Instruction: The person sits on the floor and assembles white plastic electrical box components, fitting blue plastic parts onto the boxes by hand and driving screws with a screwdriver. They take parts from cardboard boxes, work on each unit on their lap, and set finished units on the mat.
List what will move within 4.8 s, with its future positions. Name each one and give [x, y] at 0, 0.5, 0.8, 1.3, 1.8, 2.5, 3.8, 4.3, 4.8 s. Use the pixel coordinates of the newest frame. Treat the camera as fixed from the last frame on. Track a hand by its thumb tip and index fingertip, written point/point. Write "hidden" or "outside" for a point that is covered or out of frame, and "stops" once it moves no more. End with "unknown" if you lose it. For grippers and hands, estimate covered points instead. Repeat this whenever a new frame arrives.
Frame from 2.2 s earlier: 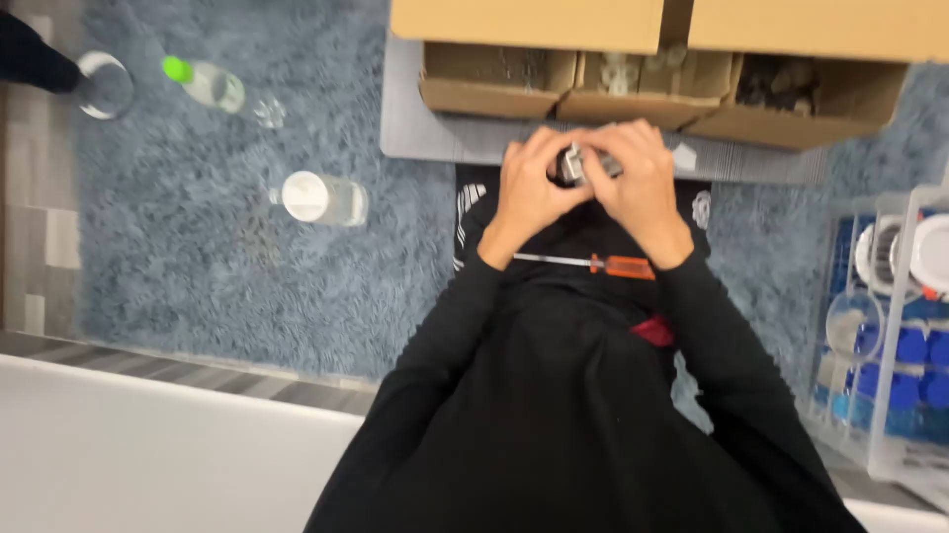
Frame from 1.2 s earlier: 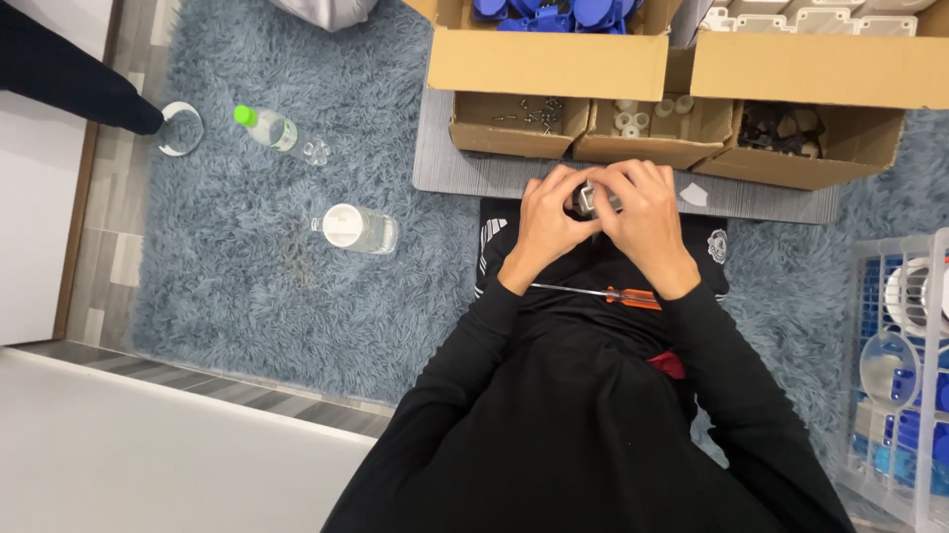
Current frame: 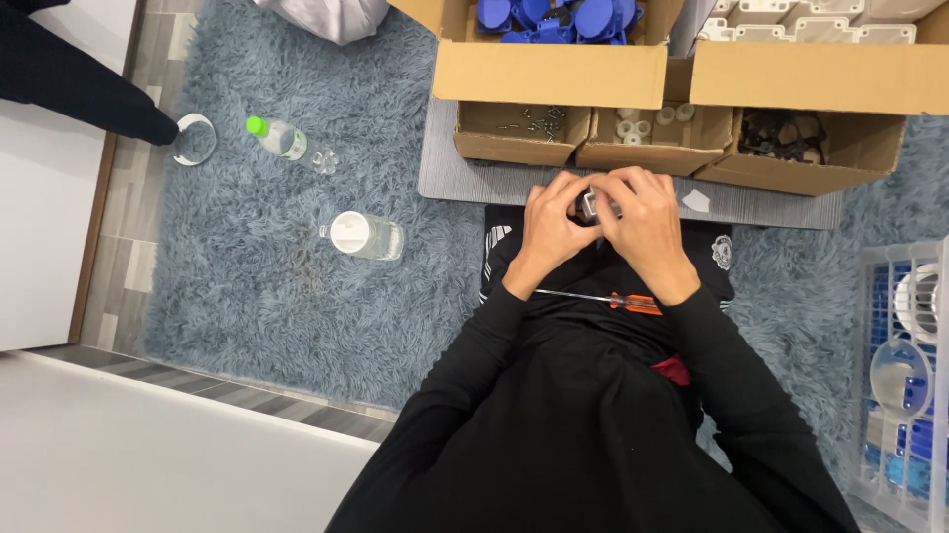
white plastic electrical box: [592, 204] [591, 205] [592, 204] [594, 204] [601, 196] [613, 193] [590, 195] [606, 194] [605, 194]
right hand: [601, 186]/[591, 183] [601, 188]/[589, 179] [603, 187]/[593, 182] [606, 185]/[598, 181] [612, 183]/[608, 181] [652, 192]/[656, 182] stops

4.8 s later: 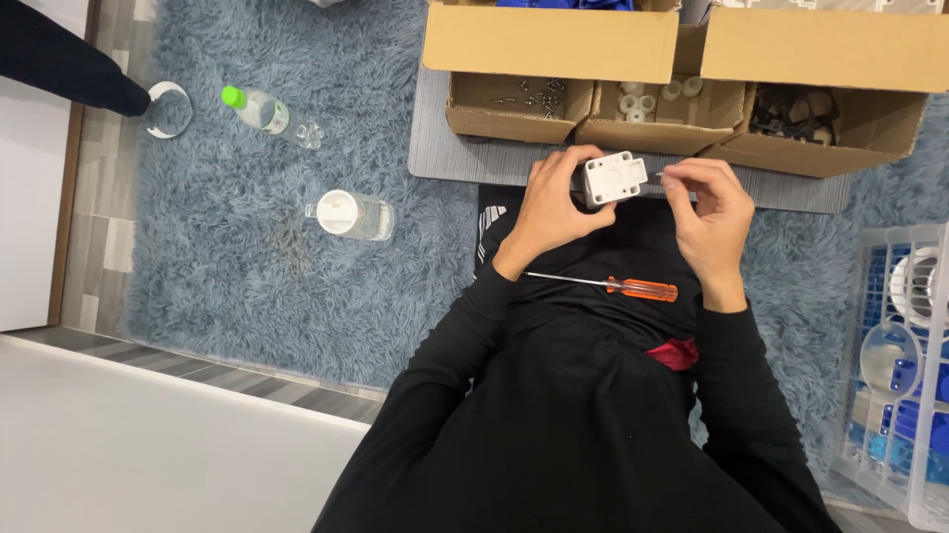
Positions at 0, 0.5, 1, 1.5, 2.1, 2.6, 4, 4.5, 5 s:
small white plastic scrap: [660, 175] [664, 171] [640, 163] hidden hidden hidden hidden hidden hidden
left hand: [618, 209]/[600, 155] [621, 215]/[601, 155] [613, 205]/[605, 155] [610, 207]/[599, 151] [611, 209]/[602, 158] [612, 210]/[604, 156] [619, 220]/[604, 163] [622, 219]/[606, 163] [642, 217]/[618, 158]
right hand: [664, 174]/[668, 167] [668, 172]/[669, 164] [646, 170]/[646, 159] [613, 159]/[605, 149] [615, 163]/[612, 157] [616, 162]/[612, 155] [609, 168]/[606, 167] [612, 170]/[609, 167] [629, 182]/[629, 173]

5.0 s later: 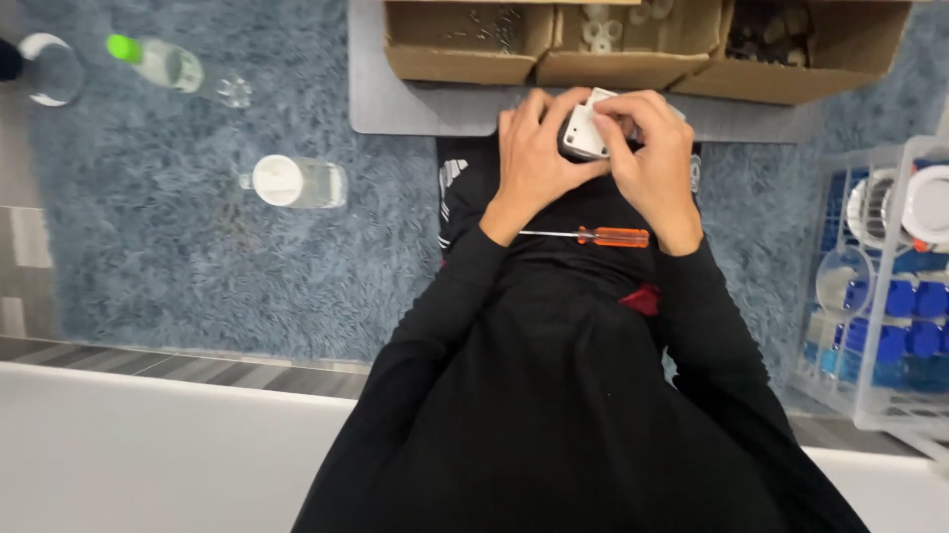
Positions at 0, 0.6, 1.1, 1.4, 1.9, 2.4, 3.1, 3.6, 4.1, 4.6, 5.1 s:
right hand: [600, 122]/[600, 112] [594, 131]/[588, 124] [589, 132]/[587, 126] [596, 111]/[593, 102] [593, 111]/[588, 102] [593, 111]/[589, 103] [589, 113]/[587, 103] [588, 116]/[584, 108] [614, 107]/[610, 100] [628, 120]/[629, 112] [632, 130]/[632, 122]

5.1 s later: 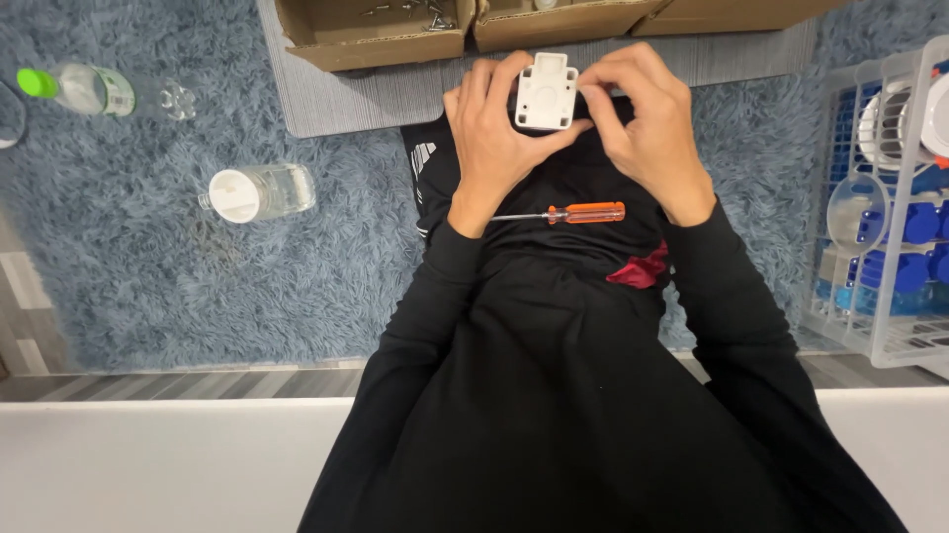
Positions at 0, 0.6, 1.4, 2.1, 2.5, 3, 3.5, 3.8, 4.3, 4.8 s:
white plastic electrical box: [546, 93] [534, 111] [565, 154] [581, 170] [574, 176] [566, 184] [569, 175] [570, 184] [566, 178] [563, 194]
small white plastic scrap: [578, 84] [654, 59] [655, 85] stops
left hand: [584, 121]/[532, 63] [565, 142]/[527, 69] [574, 186]/[555, 113] [580, 223]/[573, 124] [575, 218]/[585, 158] [568, 219]/[566, 141] [563, 219]/[557, 131] [568, 215]/[569, 145] [563, 212]/[554, 126] [570, 231]/[571, 159]
right hand: [588, 90]/[586, 81] [663, 63]/[657, 57] [669, 84]/[664, 76] [595, 210]/[614, 124] [625, 174]/[603, 114] [584, 214]/[586, 167] [574, 209]/[592, 134] [570, 227]/[592, 130] [567, 215]/[577, 154] [584, 222]/[586, 133]

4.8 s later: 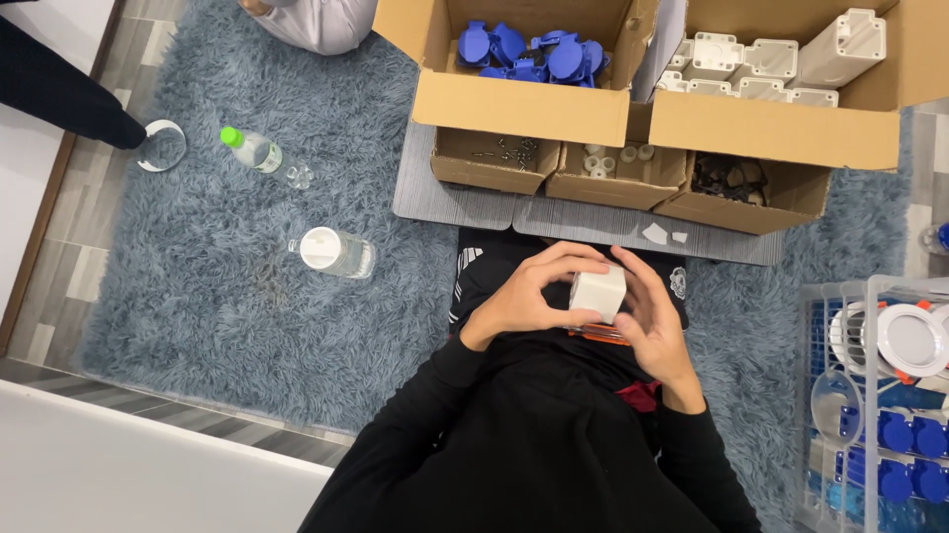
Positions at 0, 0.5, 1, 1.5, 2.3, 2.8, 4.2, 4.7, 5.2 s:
white plastic electrical box: [598, 292] [600, 286] [595, 291] [598, 282] [596, 283] [593, 283] [598, 279] [602, 274] [780, 141]
left hand: [598, 320]/[608, 267] [593, 325]/[597, 245] [591, 311]/[601, 261] [593, 324]/[591, 236] [594, 319]/[600, 254] [584, 292]/[591, 254] [592, 312]/[598, 266] [593, 315]/[592, 245] [583, 272]/[582, 226]
right hand: [610, 316]/[622, 254] [601, 310]/[621, 258] [604, 320]/[610, 287] [598, 309]/[615, 262] [603, 301]/[616, 251] [592, 310]/[598, 288] [639, 316]/[629, 240] [604, 309]/[612, 266] [769, 188]/[820, 107]

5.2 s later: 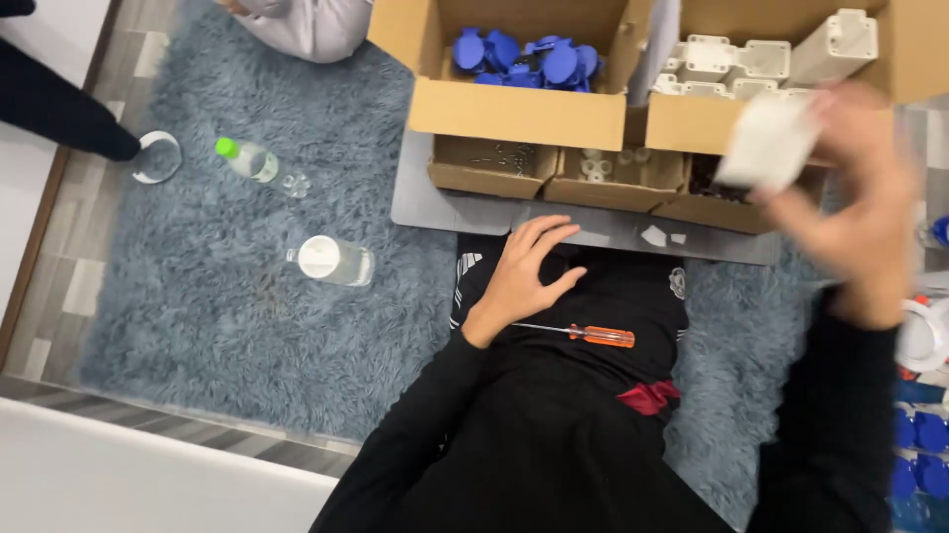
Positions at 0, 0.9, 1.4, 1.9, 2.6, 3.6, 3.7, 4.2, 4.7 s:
white plastic electrical box: [771, 141] [838, 81] [839, 103] stops
clear pitcher with white lid: [335, 261] [335, 261] [335, 261] [330, 260] [302, 252] [665, 406] [673, 416] [639, 380] [647, 429]
left hand: [578, 273]/[576, 227] [575, 269]/[574, 235] [368, 235]/[336, 216] [366, 255]/[287, 251] [352, 247]/[237, 224] [682, 488]/[712, 345] [689, 520]/[712, 382] [656, 464]/[690, 491] outside
right hand: [761, 186]/[810, 106] [831, 92]/[837, 47] [773, 201]/[789, 159] [585, 340]/[574, 325] [587, 321]/[580, 307] [595, 331]/[589, 308] [594, 328]/[589, 306] [596, 312]/[591, 295] [576, 291]/[571, 278]

